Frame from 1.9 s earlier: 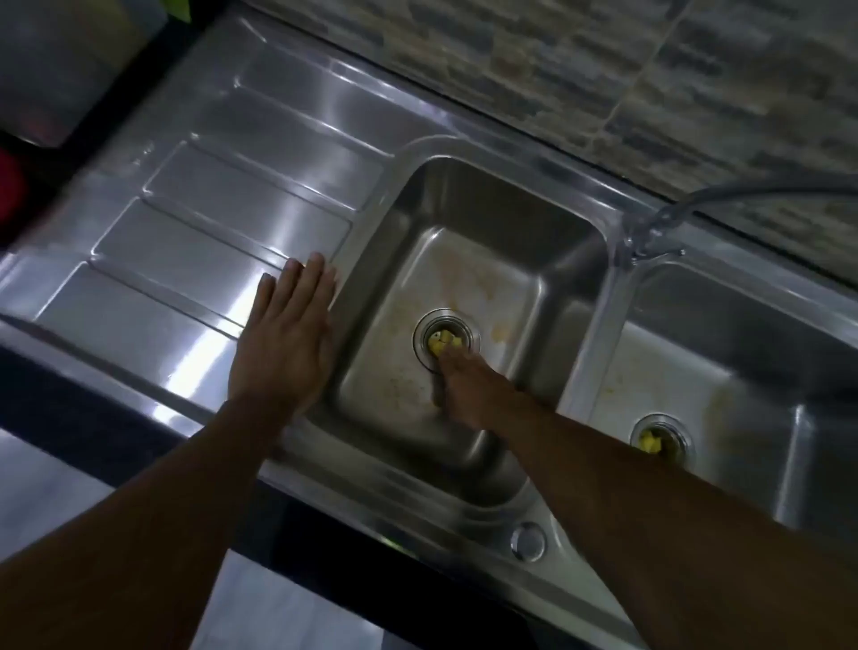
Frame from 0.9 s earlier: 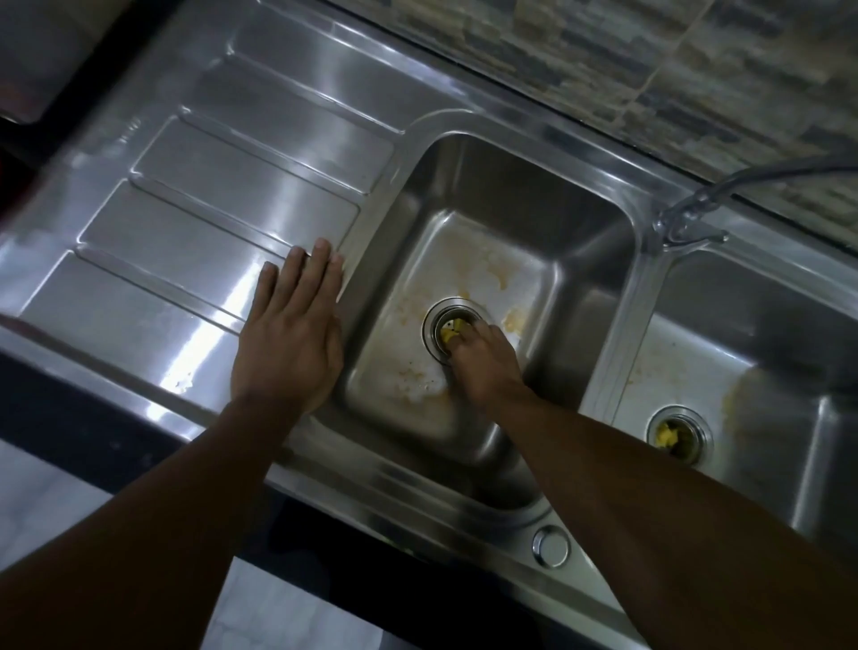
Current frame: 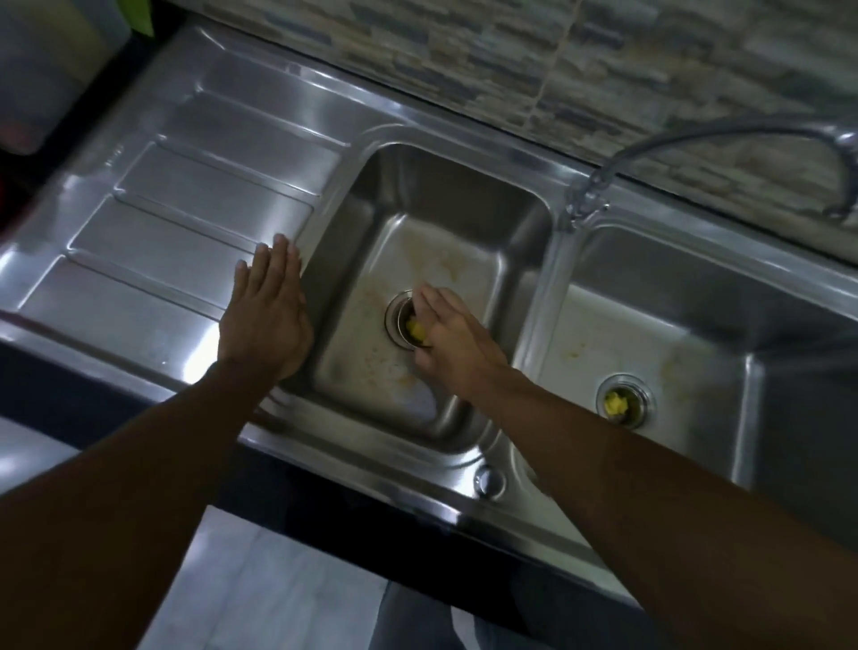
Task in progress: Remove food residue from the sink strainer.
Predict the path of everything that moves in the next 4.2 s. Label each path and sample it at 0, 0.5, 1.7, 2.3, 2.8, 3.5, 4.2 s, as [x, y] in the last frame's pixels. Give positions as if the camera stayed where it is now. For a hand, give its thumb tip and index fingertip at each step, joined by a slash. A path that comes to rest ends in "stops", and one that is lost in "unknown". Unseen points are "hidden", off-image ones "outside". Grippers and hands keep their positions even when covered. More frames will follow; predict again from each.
metal sink strainer basket: [420, 327] [605, 355] [560, 432] [568, 434] stops
metal sink strainer basket: [621, 403] [621, 403] [621, 403] [621, 403] [622, 404] [619, 407] [640, 447]
left hand: [303, 294]/[290, 251] [524, 397]/[517, 345] [536, 408]/[539, 357] [577, 353]/[575, 310] stops
right hand: [419, 348]/[418, 283] [597, 387]/[620, 316] [561, 461]/[566, 403] [617, 429]/[618, 409] [608, 424]/[610, 413] [620, 431]/[626, 419] [635, 474]/[652, 414]

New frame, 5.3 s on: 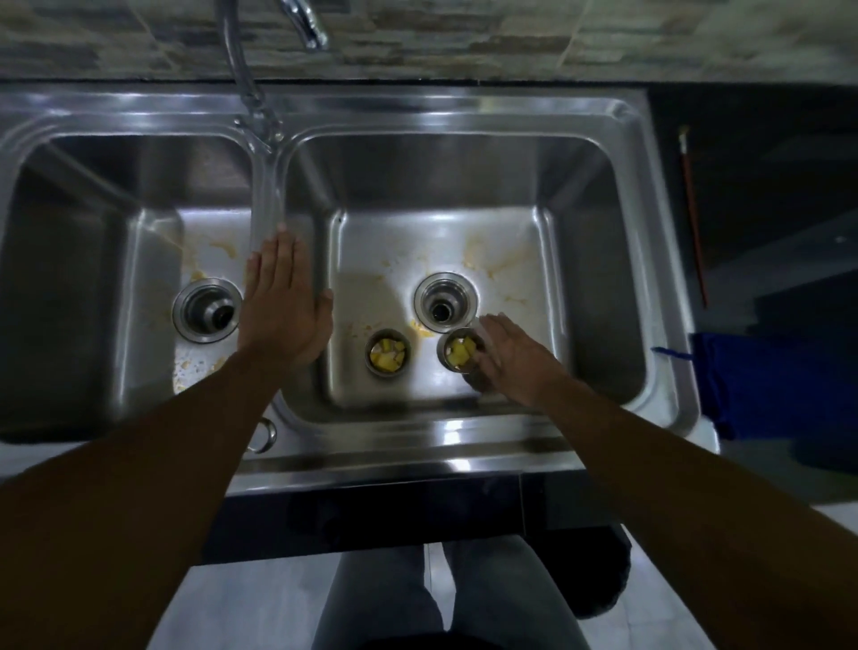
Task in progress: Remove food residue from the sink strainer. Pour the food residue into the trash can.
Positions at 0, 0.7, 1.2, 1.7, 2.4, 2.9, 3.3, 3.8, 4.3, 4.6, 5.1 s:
metal sink strainer basket: [387, 354] [387, 354] [387, 354] [387, 354] [387, 354] [392, 349] [397, 352] [400, 347] [524, 360] [670, 426] [795, 589]
thin red paintbrush: [693, 217] [693, 217] [697, 195] [695, 211] [565, 305] [473, 371] [479, 382] [487, 391] [634, 440] [795, 539] outside
left hand: [323, 286]/[292, 238] [581, 409]/[550, 361] [583, 404]/[557, 366] [583, 402]/[562, 362] [410, 385]/[387, 352] [394, 384]/[375, 318] [393, 379]/[388, 328] [411, 386]/[396, 326] [544, 413]/[531, 334] [702, 496]/[698, 412] outside/[828, 574]
right hand: [476, 354]/[482, 319] [670, 265]/[681, 219] [704, 222]/[703, 205] [689, 225]/[711, 203] [520, 281]/[529, 291] [457, 357]/[451, 329] [463, 351]/[461, 330] [476, 365]/[469, 343] [627, 404]/[615, 395] [803, 524]/[808, 487] outside

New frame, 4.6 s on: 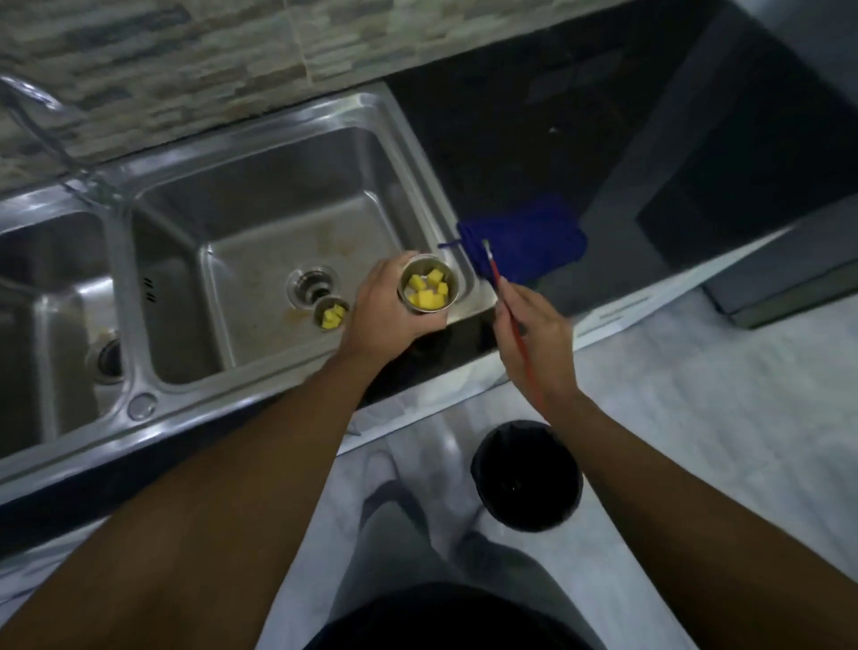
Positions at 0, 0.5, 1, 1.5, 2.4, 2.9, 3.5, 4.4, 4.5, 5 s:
metal sink strainer basket: [428, 284] [597, 381] [555, 451] [541, 460] [534, 464] [532, 466] [531, 465] [531, 469] stops
thin red paintbrush: [512, 319] [684, 460] [615, 513] [581, 509] [574, 512] [573, 512] [571, 513] [590, 519] stops
left hand: [447, 316]/[423, 260] [616, 415]/[593, 353] [553, 476]/[557, 429] [541, 481]/[543, 440] [533, 482]/[536, 445] [532, 484]/[534, 446] [529, 482]/[535, 446] [528, 486]/[537, 452] stops
right hand: [508, 304]/[503, 280] [678, 430]/[672, 410] [602, 502]/[602, 486] [562, 490]/[557, 479] [558, 495]/[555, 483] [558, 496]/[557, 484] [555, 496]/[551, 485] [566, 492]/[562, 482] stops

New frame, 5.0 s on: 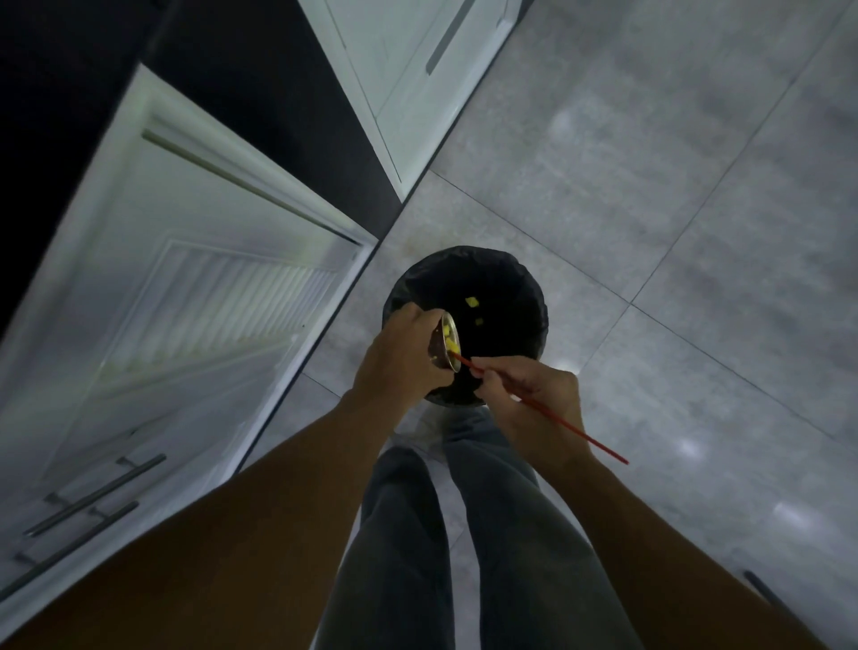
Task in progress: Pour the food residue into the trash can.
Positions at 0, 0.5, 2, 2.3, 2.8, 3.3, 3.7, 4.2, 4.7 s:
metal sink strainer basket: [446, 343] [444, 343] [442, 336] [445, 335] [430, 343] [60, 379] outside outside outside
thin red paintbrush: [531, 403] [529, 405] [524, 399] [546, 390] [550, 401] [391, 551] hidden outside outside
left hand: [455, 369]/[442, 309] [452, 371]/[439, 310] [450, 366]/[437, 303] [452, 367]/[437, 304] [451, 383]/[416, 298] [74, 543]/outside unknown
right hand: [488, 367]/[472, 360] [485, 374]/[473, 368] [480, 367]/[470, 370] [498, 355]/[488, 339] [529, 376]/[513, 352] [214, 464]/[223, 257] unknown

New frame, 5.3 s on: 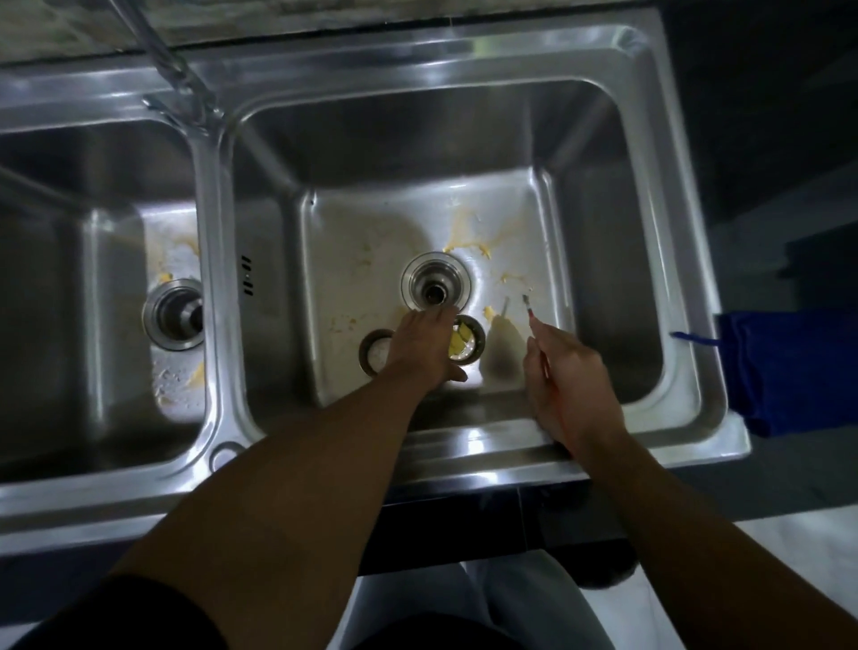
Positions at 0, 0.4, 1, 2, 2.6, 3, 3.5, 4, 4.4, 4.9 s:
metal sink strainer basket: [463, 340] [458, 340] [573, 383] [707, 596] [650, 567] [643, 568] [638, 561] [645, 566] [639, 561] [635, 560]
thin red paintbrush: [544, 359] [542, 368] [680, 494] outside outside outside outside outside outside outside
left hand: [468, 378]/[454, 308] [467, 377]/[451, 317] [590, 431]/[565, 349] [694, 630]/[717, 572] [635, 588]/[658, 545] [628, 589]/[652, 548] [624, 580]/[646, 539] [631, 586]/[655, 549] [625, 579]/[649, 545] [623, 579]/[646, 541]
right hand: [533, 339]/[525, 325] [529, 338]/[524, 319] [680, 464]/[678, 415] outside [694, 644]/[692, 627] [676, 631]/[675, 615] [673, 622]/[683, 608] [666, 615]/[660, 600] [682, 633]/[671, 614] [670, 626]/[670, 611]

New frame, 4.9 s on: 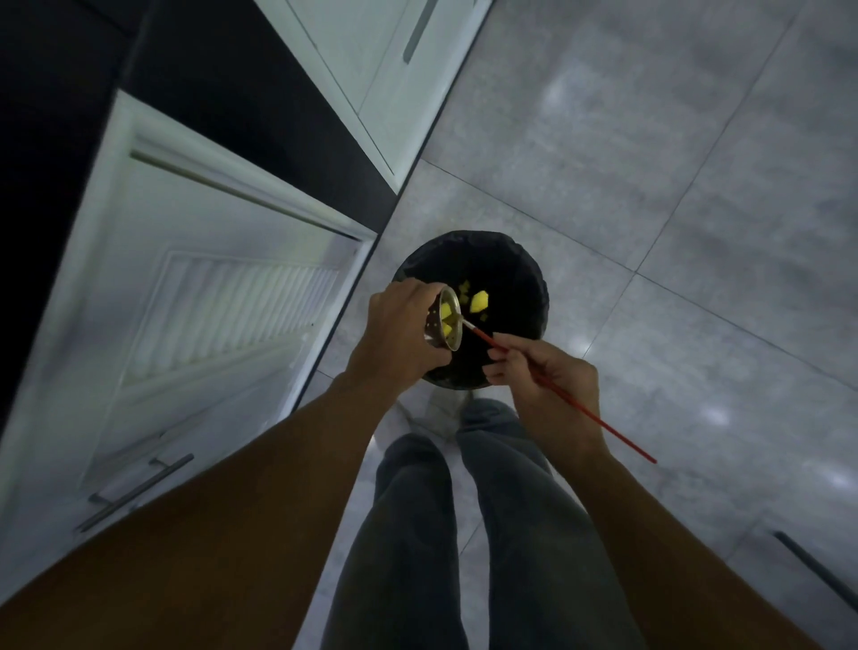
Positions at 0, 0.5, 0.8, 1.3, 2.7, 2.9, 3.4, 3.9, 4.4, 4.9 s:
metal sink strainer basket: [445, 319] [440, 324] [442, 325] [439, 324] [442, 328] [444, 334] [291, 349] hidden outside outside
thin red paintbrush: [552, 387] [537, 386] [535, 401] [540, 402] [524, 376] [532, 389] [622, 369] hidden outside outside
left hand: [451, 352]/[440, 287] [447, 357]/[435, 296] [447, 360]/[434, 295] [447, 356]/[437, 304] [449, 356]/[433, 303] [452, 366]/[435, 308] [358, 405]/[265, 291] unknown
right hand: [511, 351]/[493, 338] [489, 352]/[475, 340] [483, 365]/[466, 354] [491, 363]/[475, 350] [485, 353]/[470, 345] [487, 367]/[469, 362] [515, 315]/[457, 316] unknown

